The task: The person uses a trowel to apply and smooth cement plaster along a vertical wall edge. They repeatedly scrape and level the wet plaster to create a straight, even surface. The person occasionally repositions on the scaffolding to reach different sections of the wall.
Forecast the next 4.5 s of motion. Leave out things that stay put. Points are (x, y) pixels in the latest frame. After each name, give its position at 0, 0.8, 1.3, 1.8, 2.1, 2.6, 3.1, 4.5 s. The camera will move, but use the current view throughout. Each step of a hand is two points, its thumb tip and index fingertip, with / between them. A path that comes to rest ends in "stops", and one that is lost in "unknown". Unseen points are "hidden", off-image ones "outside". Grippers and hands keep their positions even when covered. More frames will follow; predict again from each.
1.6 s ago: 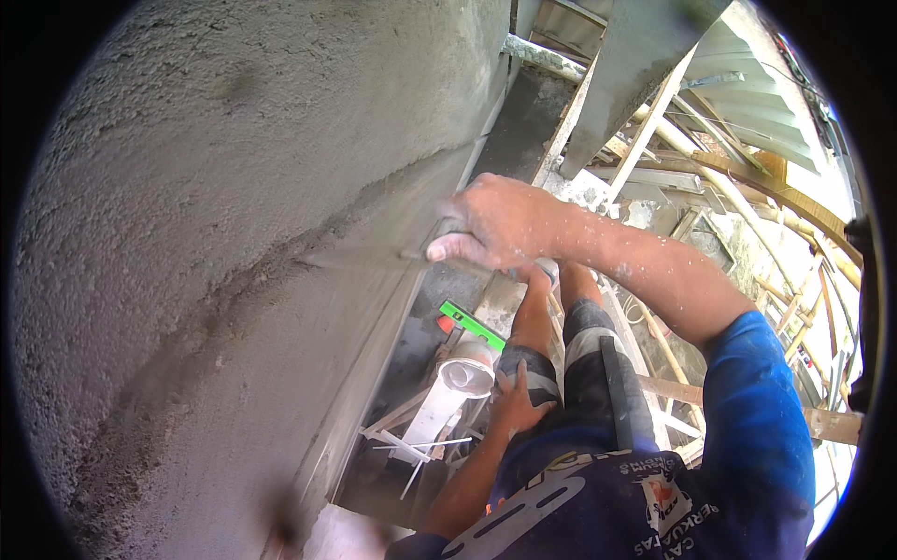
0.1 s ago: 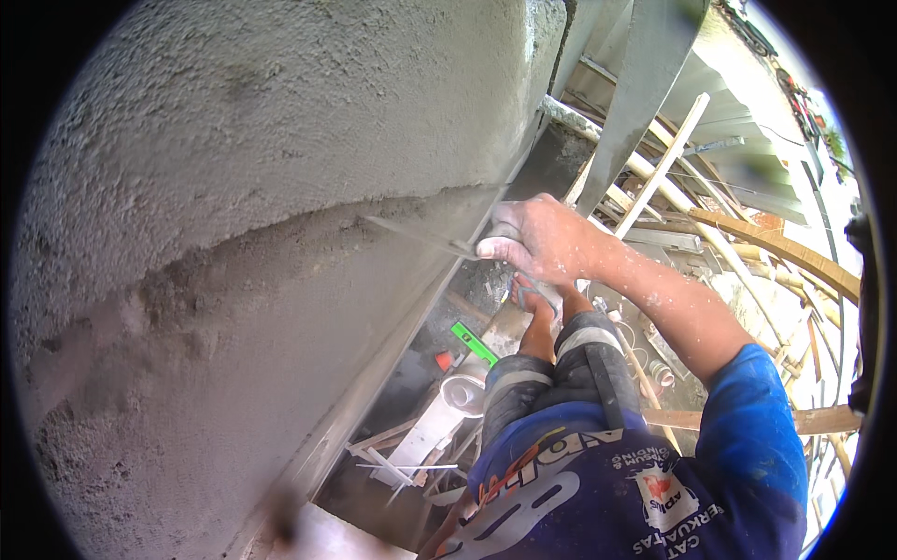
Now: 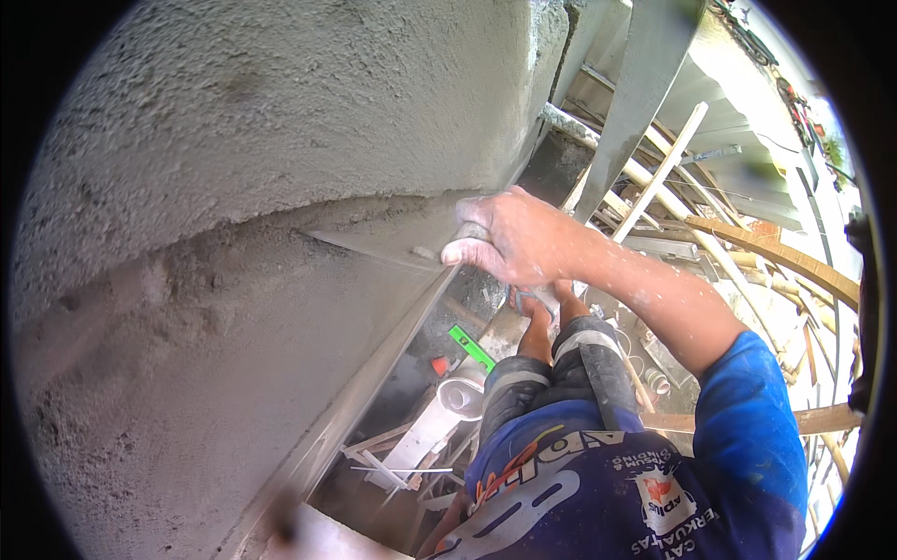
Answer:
pointed steel trowel with wooden handle: (397, 256) (467, 225) (438, 237) (462, 222) (448, 225) (432, 221) (396, 225) (418, 229)
left hand: (478, 461)/(467, 449) (476, 450)/(467, 436) (470, 440)/(456, 427) (467, 440)/(455, 424) (470, 435)/(458, 420) (471, 437)/(459, 422) (469, 430)/(456, 413) (474, 412)/(461, 397)
right hand: (469, 257)/(497, 241) (485, 239)/(520, 227) (484, 241)/(512, 222) (485, 230)/(518, 221) (481, 236)/(514, 226) (471, 243)/(505, 228) (461, 244)/(507, 227) (450, 253)/(510, 238)

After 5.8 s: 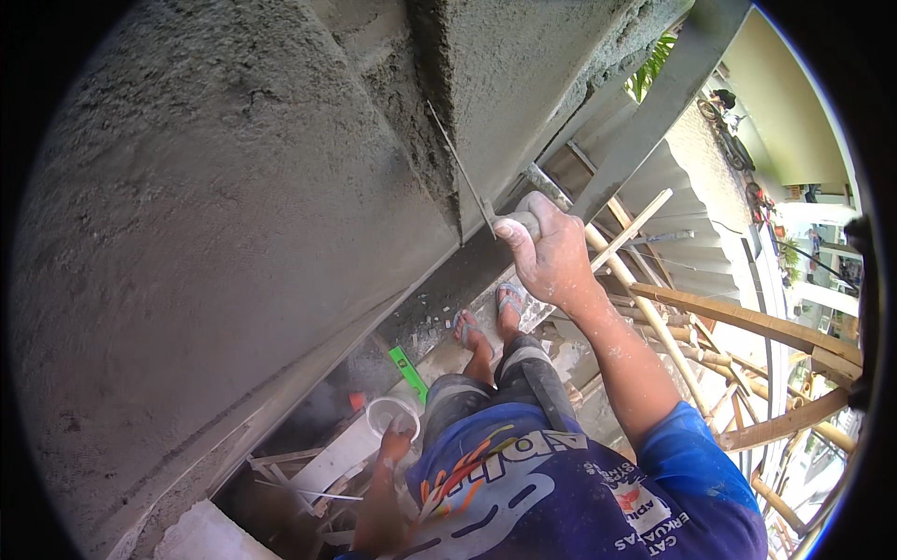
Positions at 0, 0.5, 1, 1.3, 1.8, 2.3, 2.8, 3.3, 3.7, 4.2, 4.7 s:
pointed steel trowel with wooden handle: (476, 196) (470, 198) (475, 202) (472, 199) (483, 180) (477, 203) (481, 212) (483, 211) (479, 215) (479, 215) (472, 200)
left hand: (412, 428)/(399, 415) (416, 422)/(403, 408) (417, 421)/(404, 407) (418, 415)/(404, 403) (419, 414)/(406, 402) (419, 412)/(407, 399) (425, 412)/(412, 398) stops

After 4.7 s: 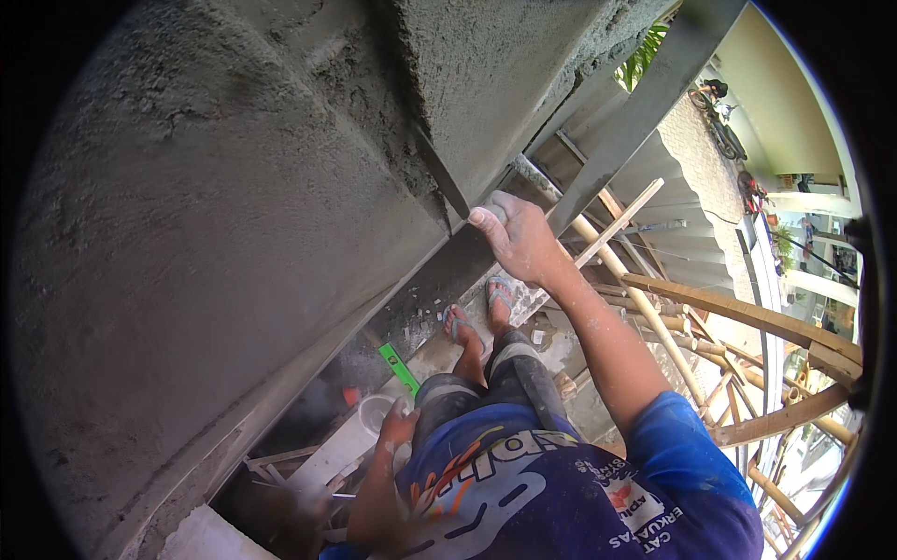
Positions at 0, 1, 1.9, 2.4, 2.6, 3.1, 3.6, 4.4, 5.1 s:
pointed steel trowel with wooden handle: (454, 196) (419, 187) (482, 275) (547, 313) (546, 309) (483, 246) (436, 217) (442, 218) (447, 222)
left hand: (417, 409)/(403, 395) (408, 405)/(395, 393) (411, 403)/(398, 386) (413, 378)/(402, 357) (406, 370)/(392, 346) (131, 457)/(101, 536) unknown
right hand: (472, 222)/(500, 230) (464, 225)/(484, 232) (498, 295)/(516, 292) (538, 348)/(541, 341) (540, 349)/(547, 344) (475, 317)/(492, 300) (411, 281)/(438, 270) (427, 275)/(452, 267) (434, 278)/(455, 269)

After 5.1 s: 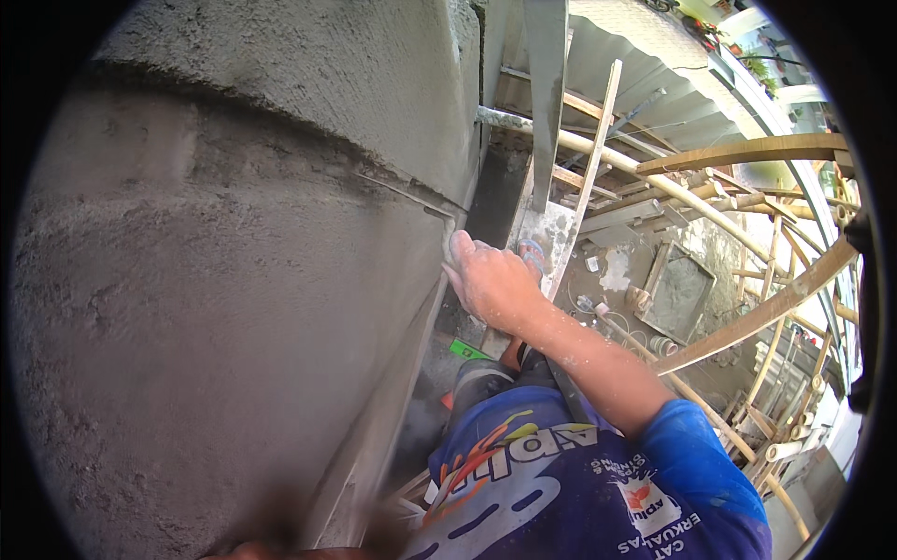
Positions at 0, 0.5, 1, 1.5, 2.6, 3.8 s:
pointed steel trowel with wooden handle: (432, 209) (428, 192) (417, 177) (440, 193) (429, 183) (441, 194)
right hand: (448, 267)/(464, 248) (453, 262)/(470, 243) (443, 255)/(461, 237) (458, 244)/(471, 230) (458, 247)/(470, 228) (471, 248)/(477, 231)

